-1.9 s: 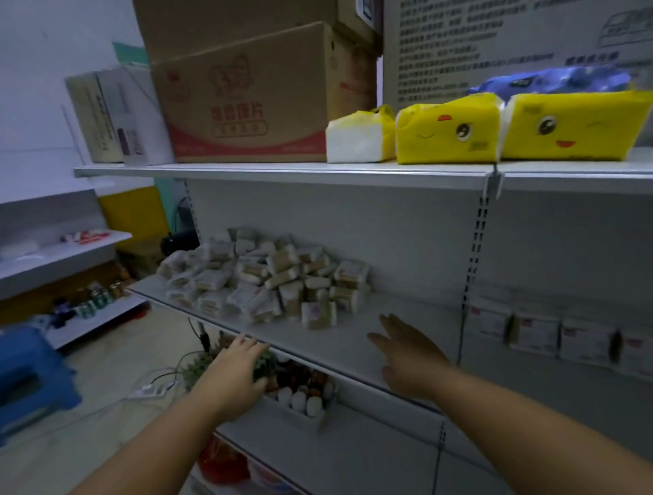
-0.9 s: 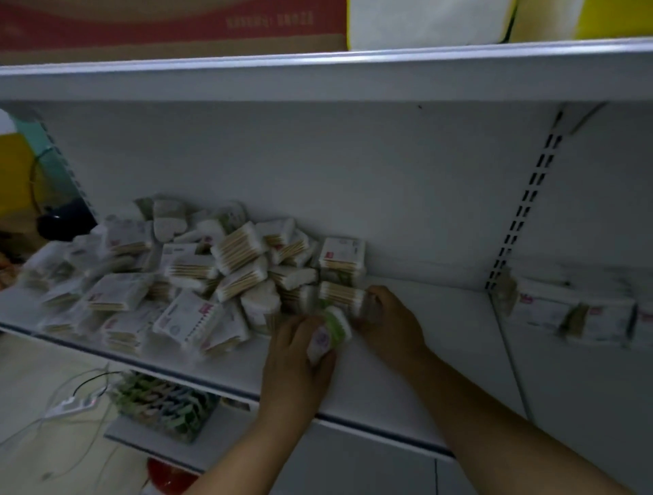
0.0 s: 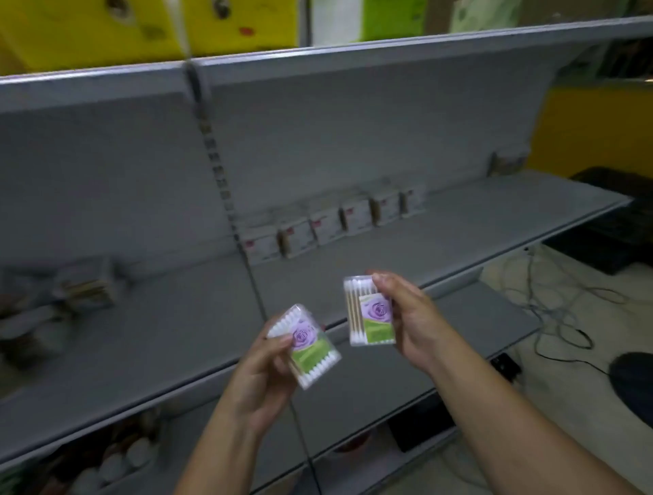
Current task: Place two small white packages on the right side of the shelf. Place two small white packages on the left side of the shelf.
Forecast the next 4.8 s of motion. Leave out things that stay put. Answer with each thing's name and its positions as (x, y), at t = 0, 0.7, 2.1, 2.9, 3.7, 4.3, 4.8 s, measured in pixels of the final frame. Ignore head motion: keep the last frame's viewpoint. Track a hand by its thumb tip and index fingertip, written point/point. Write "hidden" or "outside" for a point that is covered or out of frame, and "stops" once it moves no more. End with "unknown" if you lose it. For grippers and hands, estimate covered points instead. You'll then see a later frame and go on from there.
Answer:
cotton swab tub with green and purple label: (304, 345) (542, 238) (486, 159) hidden hidden hidden hidden
cotton swab tub with green and purple label: (369, 310) (599, 225) (512, 148) hidden hidden hidden hidden
left hand: (303, 353)/(307, 316) (531, 231)/(510, 234) (479, 181)/(469, 167) (405, 240)/(373, 209) (141, 443)/(87, 417) outside outside
right hand: (371, 284)/(363, 280) (569, 228)/(555, 225) (494, 163)/(493, 149) (433, 234)/(403, 216) (165, 355)/(143, 334) outside outside

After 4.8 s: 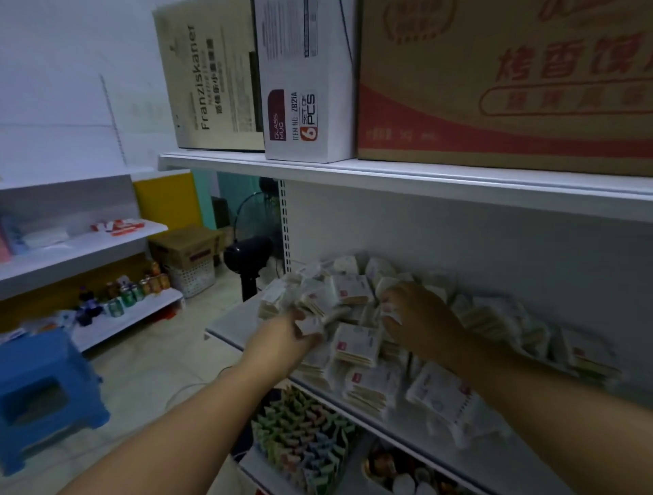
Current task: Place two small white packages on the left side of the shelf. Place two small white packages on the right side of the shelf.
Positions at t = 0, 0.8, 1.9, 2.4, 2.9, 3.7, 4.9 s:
white cotton swab packet with red logo: hidden (314, 285) (570, 475) outside outside outside outside
white cotton swab packet with red logo: hidden (336, 261) outside outside outside outside hidden
left hand: (322, 331)/(304, 314) (327, 288)/(312, 293) (562, 487)/(586, 476) outside outside outside (489, 368)/(491, 379)
right hand: (383, 311)/(383, 300) (343, 268)/(350, 263) outside outside outside outside (574, 403)/(569, 395)

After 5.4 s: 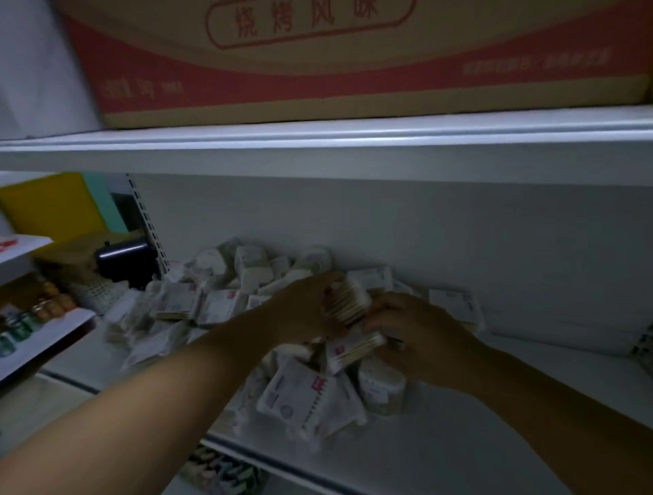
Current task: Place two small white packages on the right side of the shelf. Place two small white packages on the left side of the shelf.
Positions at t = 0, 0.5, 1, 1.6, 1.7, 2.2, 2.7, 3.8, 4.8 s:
cotton swab tub with green and purple label: (347, 301) (313, 265) (434, 416) outside outside outside outside outside hidden
white cotton swab packet with red logo: (355, 349) (404, 289) outside hidden hidden outside outside stops
left hand: (349, 329)/(345, 272) (299, 268)/(333, 257) (436, 424)/(472, 406) outside outside outside outside outside outside
right hand: (371, 342)/(357, 324) (415, 306)/(413, 295) outside/(640, 484) unknown

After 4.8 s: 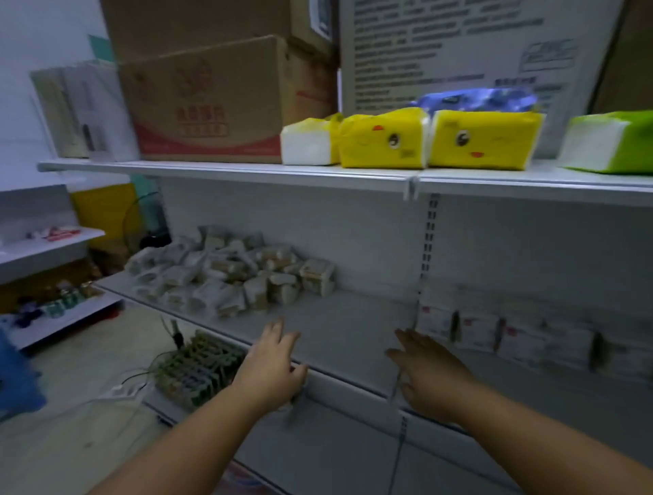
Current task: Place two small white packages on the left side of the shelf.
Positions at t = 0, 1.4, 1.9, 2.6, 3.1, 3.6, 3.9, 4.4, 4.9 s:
white cotton swab packet with red logo: hidden (219, 243) (213, 228) (324, 293) (389, 339) (458, 354) (555, 354) (575, 355) (569, 352)
white cotton swab packet with red logo: (197, 281) (197, 281) (205, 270) (374, 315) (459, 367) (561, 406) (639, 405) (621, 361) (622, 359)
left hand: (310, 354)/(301, 322) (214, 243)/(218, 245) (207, 223)/(214, 226) (314, 293)/(325, 260) (381, 330)/(391, 312) (449, 345)/(457, 329) (544, 341)/(550, 324) (558, 356)/(556, 321) (574, 363)/(569, 307)
right hand: (398, 373)/(382, 335) (217, 274)/(238, 269) (201, 279)/(221, 270) (391, 323)/(390, 311) (467, 377)/(472, 372) (565, 421)/(573, 395) outside (619, 370)/(619, 335) (618, 351)/(633, 315)

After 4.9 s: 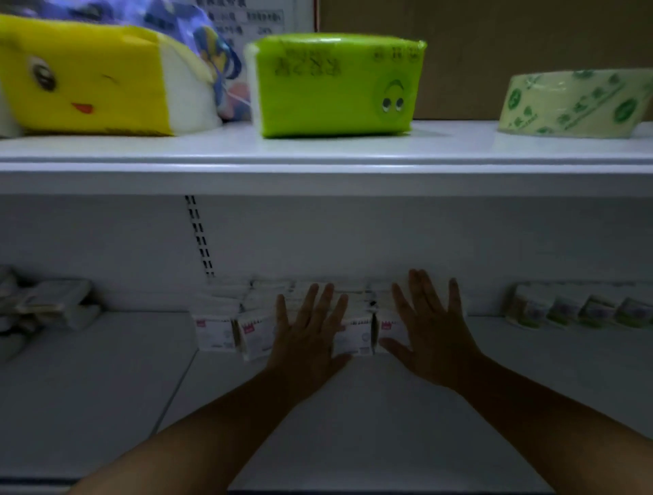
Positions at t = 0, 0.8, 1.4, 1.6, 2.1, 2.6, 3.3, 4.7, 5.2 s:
white cotton swab packet with red logo: hidden outside outside outside outside outside outside (395, 368) (265, 361)
white cotton swab packet with red logo: hidden hidden hidden outside outside outside outside (440, 332) (443, 338)
left hand: (351, 347)/(341, 290) outside outside outside outside outside outside (384, 372)/(367, 339) (261, 366)/(245, 341)
right hand: (380, 329)/(397, 282) outside outside outside outside outside outside (438, 331)/(442, 318) (333, 318)/(330, 318)

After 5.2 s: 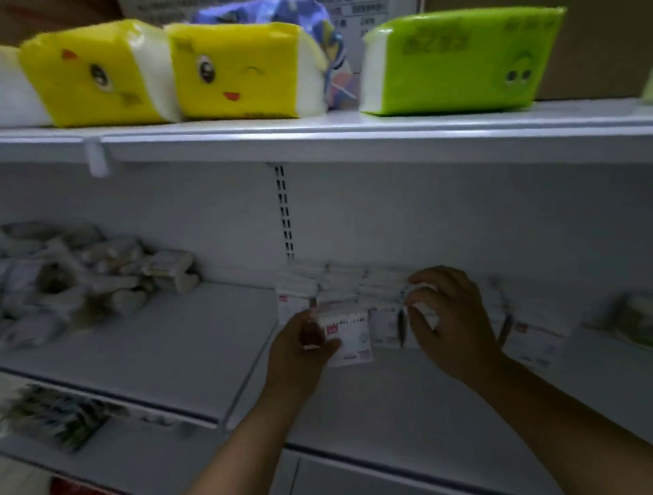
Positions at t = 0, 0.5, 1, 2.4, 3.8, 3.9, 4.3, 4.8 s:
white cotton swab packet with red logo: (345, 337) (290, 315) hidden hidden (288, 312) stops
white cotton swab packet with red logo: hidden hidden hidden (81, 250) (294, 358) (312, 341) (336, 333) (331, 318)
white cotton swab packet with red logo: (168, 264) (168, 264) (168, 264) (180, 260) (380, 364) (381, 349) (387, 339) (372, 326)
left hand: (337, 343)/(324, 318) (284, 319)/(278, 302) (175, 307)/(175, 290) (74, 236)/(73, 244) (288, 370)/(279, 358) (307, 358)/(291, 352) (329, 339)/(311, 309) (352, 344)/(350, 319)
right hand: (413, 304)/(409, 304) (327, 337)/(325, 311) (202, 324)/(192, 292) (172, 263)/(179, 259) (374, 372)/(386, 374) (376, 359)/(385, 362) (380, 352)/(416, 316) (377, 338)/(376, 312)

